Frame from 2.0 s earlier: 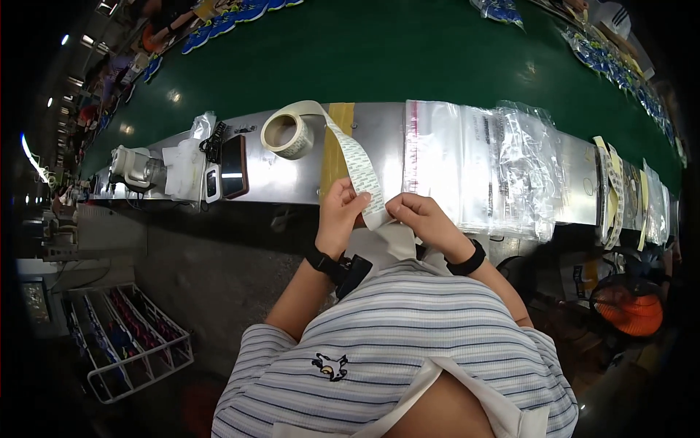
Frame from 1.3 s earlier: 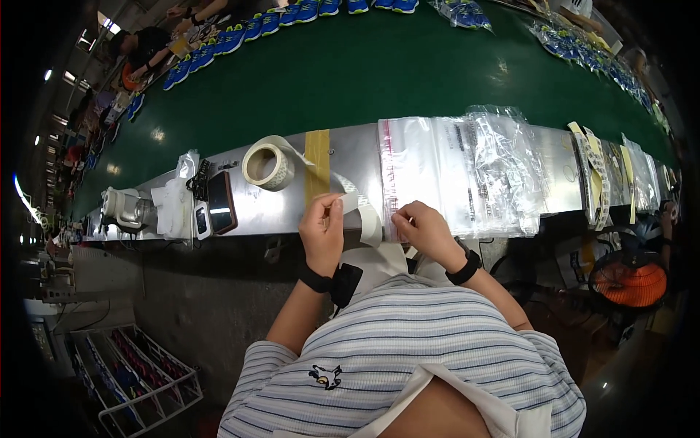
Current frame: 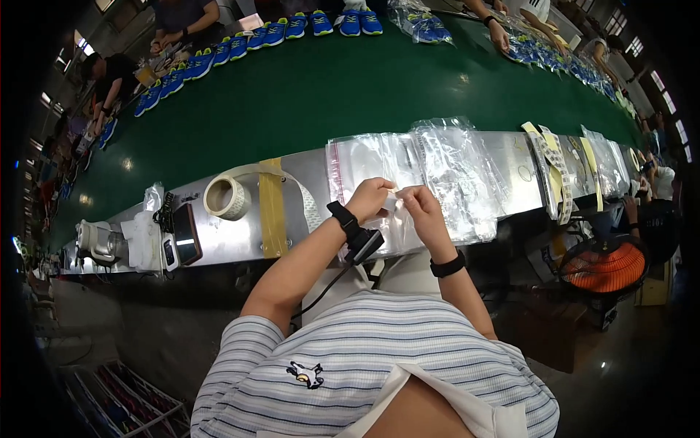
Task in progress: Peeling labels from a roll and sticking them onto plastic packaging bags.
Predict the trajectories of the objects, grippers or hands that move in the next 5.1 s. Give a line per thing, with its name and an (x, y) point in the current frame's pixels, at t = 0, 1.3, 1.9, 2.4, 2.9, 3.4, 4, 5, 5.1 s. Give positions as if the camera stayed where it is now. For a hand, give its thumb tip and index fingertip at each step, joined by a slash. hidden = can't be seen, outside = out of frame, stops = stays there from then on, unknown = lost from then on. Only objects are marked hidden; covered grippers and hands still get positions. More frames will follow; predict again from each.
small white label: hidden hidden hidden hidden (300, 228) (328, 234) (360, 239) hidden hidden
clear plastic bag: (383, 192) (448, 182) (455, 182) (455, 182) (455, 182) (455, 182) (455, 182) hidden hidden
clear plastic bag: hidden (379, 197) (379, 197) (379, 197) (379, 197) (379, 197) (378, 196) (393, 196) (453, 178)
left hand: (386, 189)/(394, 188) (312, 233)/(284, 214) (306, 234)/(290, 212) (302, 234)/(290, 222) (301, 226)/(303, 226) (364, 252)/(354, 237) (354, 238)/(348, 230) (343, 180)/(356, 172) (315, 201)/(323, 188)
right hand: (407, 197)/(406, 197) (409, 203)/(419, 183) (329, 242)/(325, 239) (331, 238)/(331, 238) (336, 243)/(340, 240) (375, 208)/(383, 202) (393, 199)/(397, 199) (440, 196)/(438, 189) (486, 195)/(479, 189)

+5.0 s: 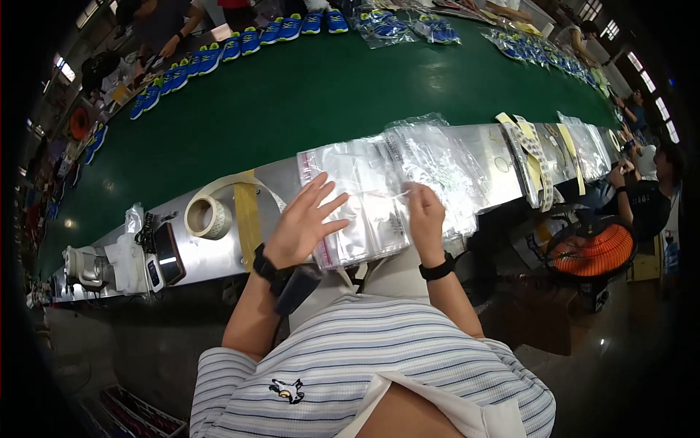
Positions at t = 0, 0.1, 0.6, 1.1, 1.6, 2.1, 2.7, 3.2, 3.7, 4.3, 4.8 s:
label roll with trailing backing strip: (208, 217) (208, 217) (208, 216) (206, 218) (189, 205) stops
small white label: hidden hidden hidden hidden hidden hidden hidden (345, 256) (353, 180) hidden hidden
clear plastic bag: (366, 199) (427, 176) (437, 178) (438, 178) (438, 178) (438, 178) (438, 178) (438, 178) (438, 178) (438, 178) hidden
clear plastic bag: hidden (351, 201) (351, 201) (351, 201) (351, 201) (351, 201) (349, 200) (350, 201) (350, 202) (355, 198) (448, 164)
left hand: (312, 187)/(327, 178) (287, 211)/(295, 197) (297, 234)/(296, 228) (223, 224)/(230, 222) (320, 259)/(317, 246) (323, 260)/(321, 246) (337, 250)/(330, 235) (337, 257)/(330, 241) (338, 180)/(354, 185) (354, 184)/(360, 218) (274, 243)/(269, 238)
right hand: (414, 196)/(411, 188) (461, 191)/(454, 185) (413, 203)/(424, 185) (342, 243)/(343, 249) (336, 258)/(334, 257) (326, 254)/(324, 254) (340, 218)/(353, 210) (344, 219)/(356, 210) (371, 202)/(373, 204) (358, 239)/(363, 213) (494, 189)/(492, 192)

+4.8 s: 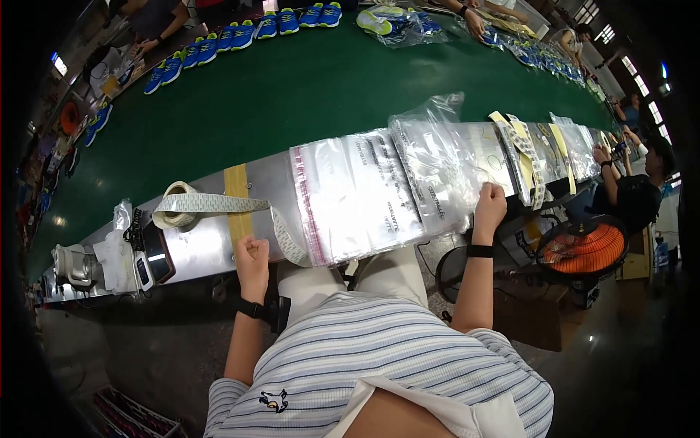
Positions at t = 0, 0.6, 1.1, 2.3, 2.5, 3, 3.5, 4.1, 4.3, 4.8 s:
small white label: hidden hidden hidden (313, 229) (318, 221) (329, 202) (338, 185) (358, 189) hidden hidden
clear plastic bag: (440, 159) (434, 172) stops
left hand: (265, 239)/(259, 234) (296, 258)/(291, 256) (300, 257)/(299, 258) (299, 229)/(296, 219) (335, 249)/(323, 228) (326, 251)/(319, 231) (329, 182)/(350, 187) (349, 176)/(359, 182) (365, 175)/(365, 185) (321, 221)/(313, 240)
right hand: (486, 184)/(483, 187) (310, 254)/(313, 244) (315, 250)/(316, 246) (324, 226)/(337, 223) (334, 215)/(344, 209) (341, 211)/(348, 206) (374, 199)/(373, 199) (389, 191)/(384, 193) (372, 203)/(370, 199) (341, 257)/(340, 227)

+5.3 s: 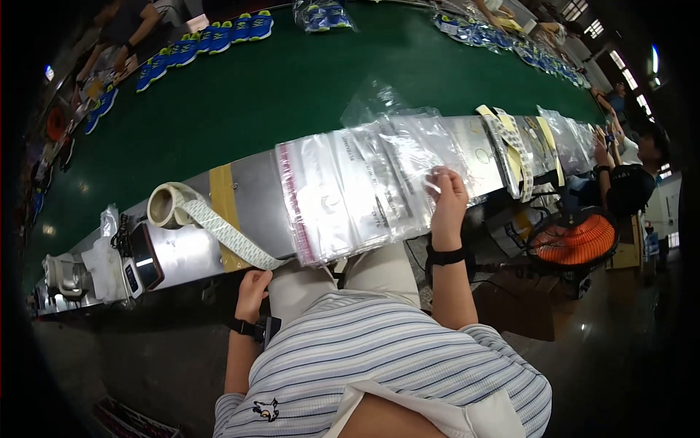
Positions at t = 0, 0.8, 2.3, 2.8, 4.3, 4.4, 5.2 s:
clear plastic bag: (410, 153) (426, 168) (426, 168) (426, 168) (426, 168) (426, 168) hidden
clear plastic bag: (334, 197) (334, 197) (334, 197) (335, 192) (333, 191) (333, 191) (431, 169)
left hand: (266, 270)/(268, 271) (252, 246)/(260, 251) (242, 231)/(244, 223) (330, 260)/(317, 233) (300, 183)/(320, 197) (290, 192)/(313, 205) (286, 260)/(292, 260)
right hand: (443, 175)/(435, 173) (307, 262)/(304, 263) (302, 248)/(307, 250) (329, 208)/(338, 197) (346, 227)/(342, 207) (360, 214)/(356, 198) (354, 236)/(348, 230)

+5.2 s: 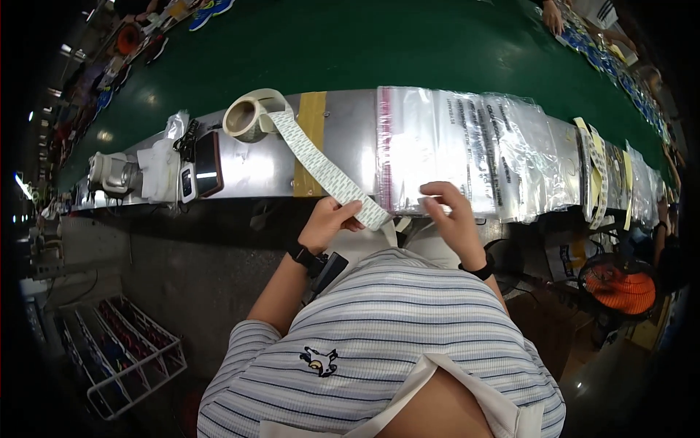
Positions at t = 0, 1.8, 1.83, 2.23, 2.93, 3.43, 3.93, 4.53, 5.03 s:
clear plastic bag: (429, 150) (421, 150) (422, 151) (421, 154) (435, 151) (518, 156) stops
left hand: (357, 203)/(362, 205) (396, 216)/(388, 195) (395, 216)/(389, 195) (413, 132)/(434, 141) (409, 129)/(425, 143) (336, 213)/(340, 219) (360, 207)/(366, 206) (363, 198)/(359, 188) (389, 207)/(385, 183)
right hand: (435, 198)/(430, 191) (406, 168)/(412, 160) (407, 167)/(412, 160) (427, 161)/(428, 161) (418, 187)/(424, 163) (556, 204)/(567, 204) (380, 207)/(375, 202) (368, 195)/(369, 193) (397, 181)/(415, 165)

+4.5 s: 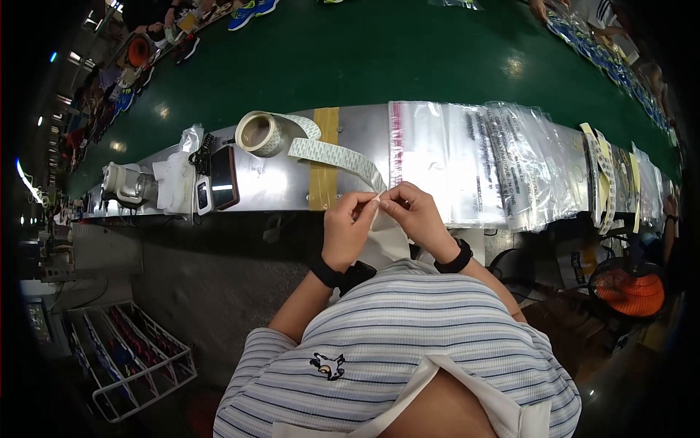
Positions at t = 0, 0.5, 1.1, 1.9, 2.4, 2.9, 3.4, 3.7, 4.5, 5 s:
small white label: hidden hidden hidden hidden (404, 206) (434, 168) hidden hidden hidden hidden
clear plastic bag: (440, 163) (443, 154) (443, 152) (444, 158) (442, 155) (444, 156) (456, 162) (541, 160) (527, 156) (527, 156)
left hand: (377, 207)/(373, 197) (402, 216)/(398, 192) (403, 220)/(398, 195) (401, 229)/(400, 205) (397, 201)/(397, 187) (429, 155)/(439, 167) (408, 143)/(423, 160) (331, 191)/(338, 189) (374, 197)/(377, 191) (374, 208)/(368, 195)
right hand: (382, 204)/(383, 202) (409, 190)/(427, 174) (413, 181)/(425, 173) (424, 180)/(434, 172) (452, 171)/(458, 172) (467, 172)/(466, 172) (446, 199)/(452, 175) (567, 193)/(563, 190) (467, 203)/(474, 189) (394, 199)/(393, 201)

